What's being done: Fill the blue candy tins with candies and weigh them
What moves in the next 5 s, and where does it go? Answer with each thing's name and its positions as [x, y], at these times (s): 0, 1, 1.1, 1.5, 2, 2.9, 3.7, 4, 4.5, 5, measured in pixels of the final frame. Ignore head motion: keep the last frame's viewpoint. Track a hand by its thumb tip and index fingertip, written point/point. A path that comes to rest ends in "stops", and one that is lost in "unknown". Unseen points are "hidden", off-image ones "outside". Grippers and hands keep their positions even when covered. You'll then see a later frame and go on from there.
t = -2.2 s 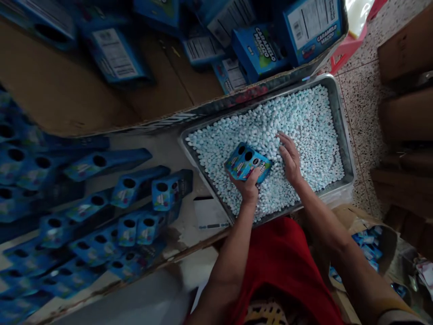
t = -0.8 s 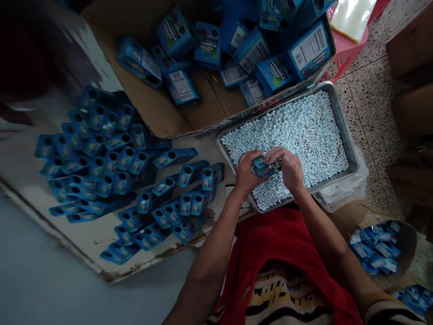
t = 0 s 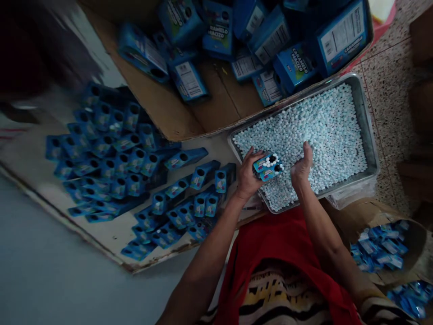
blue candy tin: [266, 162] [270, 157] [265, 154] [281, 160] [271, 157] [263, 165] [273, 160] [269, 163] stops
blue candy tin: [271, 172] [274, 168] [270, 165] [285, 171] [275, 169] [269, 176] [276, 173] [273, 176] stops
left hand: [272, 174]/[263, 156] [270, 166]/[265, 150] [271, 167]/[265, 150] [280, 171]/[280, 153] [274, 169]/[270, 152] [267, 177]/[259, 162] [276, 172]/[272, 157] [281, 176]/[266, 158] [270, 178]/[262, 162] [272, 174]/[264, 158]
right hand: [304, 144]/[303, 139] [317, 139]/[306, 143] [316, 139]/[307, 142] [326, 151]/[305, 158] [293, 179]/[279, 181] unknown

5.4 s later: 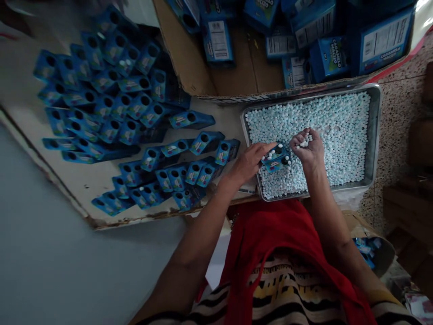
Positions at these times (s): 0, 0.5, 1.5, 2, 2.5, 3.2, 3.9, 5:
blue candy tin: [273, 153] [267, 144] [244, 153] [249, 164] [227, 184] [195, 213] hidden hidden
blue candy tin: [277, 163] [277, 163] [277, 163] [277, 163] [276, 157] [229, 123] [217, 123] [217, 123]
blue candy tin: [219, 41] [219, 41] [219, 41] [219, 41] [219, 41] [219, 41] [219, 41] [129, 46]
blue candy tin: outside outside outside outside outside outside outside [237, 39]
left hand: [264, 160]/[275, 144] [271, 147]/[268, 136] [252, 155]/[242, 145] [255, 164]/[247, 156] [236, 186]/[225, 177] [202, 212]/[192, 213] [171, 155]/[169, 152] [110, 29]/[112, 35]
right hand: [308, 122]/[308, 133] [327, 95]/[311, 122] [304, 144]/[299, 156] [320, 143]/[308, 150] [283, 161]/[277, 150] [238, 128]/[231, 113] [271, 126]/[272, 126] [237, 3]/[248, 13]

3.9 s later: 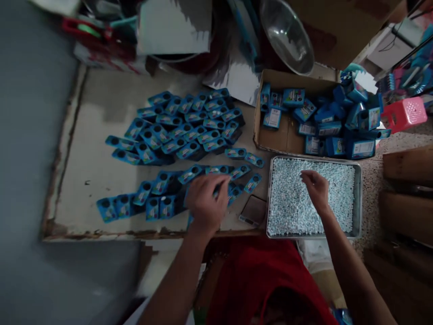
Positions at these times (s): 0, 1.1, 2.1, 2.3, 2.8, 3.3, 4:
blue candy tin: [272, 118] [249, 124] [305, 189] [296, 210] [285, 203] [294, 203] [292, 190]
blue candy tin: [293, 97] [297, 135] [317, 211] [303, 222] [314, 210] [308, 204] [288, 199]
left hand: [231, 180]/[231, 177] [256, 125]/[244, 120] [308, 192]/[300, 185] [303, 221]/[293, 201] [294, 204]/[281, 199] [305, 209]/[293, 189] [296, 206]/[288, 194]
right hand: [299, 175]/[298, 175] [304, 125]/[301, 123] [313, 217]/[315, 199] [301, 223]/[305, 206] [311, 209]/[312, 198] [312, 198]/[306, 193] [324, 210]/[314, 205]

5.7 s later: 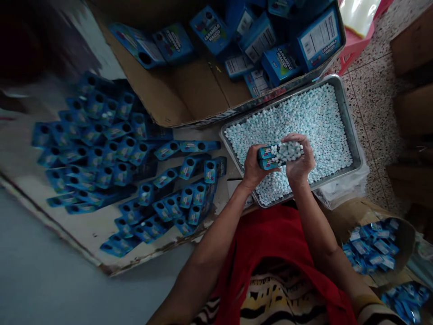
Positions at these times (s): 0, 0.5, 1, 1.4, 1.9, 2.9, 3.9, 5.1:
blue candy tin: [270, 153] [266, 146] [264, 150] [250, 132] [251, 134] [262, 141] [267, 155] [257, 133]
blue candy tin: [271, 163] [269, 156] [266, 158] [255, 141] [256, 144] [266, 150] [280, 148] [280, 148]
left hand: [280, 169]/[264, 148] [279, 164]/[260, 144] [275, 167]/[258, 145] [260, 146]/[244, 129] [264, 150]/[247, 130] [276, 163]/[256, 136] [280, 160]/[272, 147] [268, 139]/[256, 127]
right hand: [306, 140]/[288, 142] [281, 153]/[277, 135] [264, 167]/[263, 137] [301, 122]/[302, 114] unknown

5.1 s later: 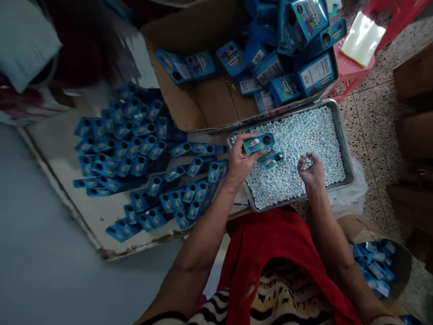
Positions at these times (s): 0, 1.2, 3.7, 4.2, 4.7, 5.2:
blue candy tin: [181, 219] [181, 219] [192, 201] hidden hidden hidden
blue candy tin: [258, 144] [233, 173] [192, 216] hidden hidden hidden
blue candy tin: [308, 18] [308, 18] [308, 18] [308, 18] [308, 18] [310, 28]
bunch of blue candy tins: [164, 203] [164, 203] [175, 200] [156, 192] [129, 181] [129, 181]
left hand: [266, 151]/[257, 139] [235, 178]/[226, 171] [124, 234]/[128, 223] unknown
right hand: [309, 153]/[309, 154] [274, 163]/[273, 153] unknown

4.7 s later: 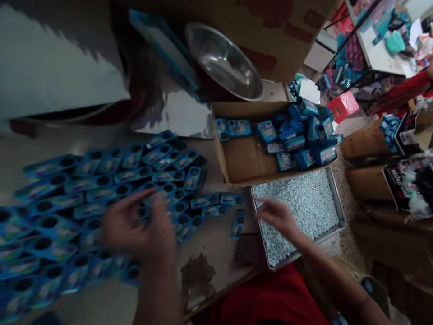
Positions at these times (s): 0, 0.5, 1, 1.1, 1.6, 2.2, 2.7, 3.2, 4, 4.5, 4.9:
blue candy tin: [313, 129] [315, 129] [314, 135] [316, 140] [322, 187] [305, 208] [291, 193] [304, 197] [297, 208] [298, 211] [303, 211]
blue candy tin: [325, 129] [320, 131] [330, 143] [332, 158] [314, 192] [295, 216] [277, 201] [289, 206] [285, 215] [289, 218] [292, 216]
right hand: [254, 216]/[254, 205] [313, 139]/[323, 116] [329, 148]/[331, 139] [333, 162]/[331, 152] [309, 196]/[311, 181] [287, 216]/[291, 201] [312, 209]/[312, 204] [301, 207]/[302, 198] [323, 204]/[315, 202] [327, 204]/[313, 205] [325, 210]/[308, 214]

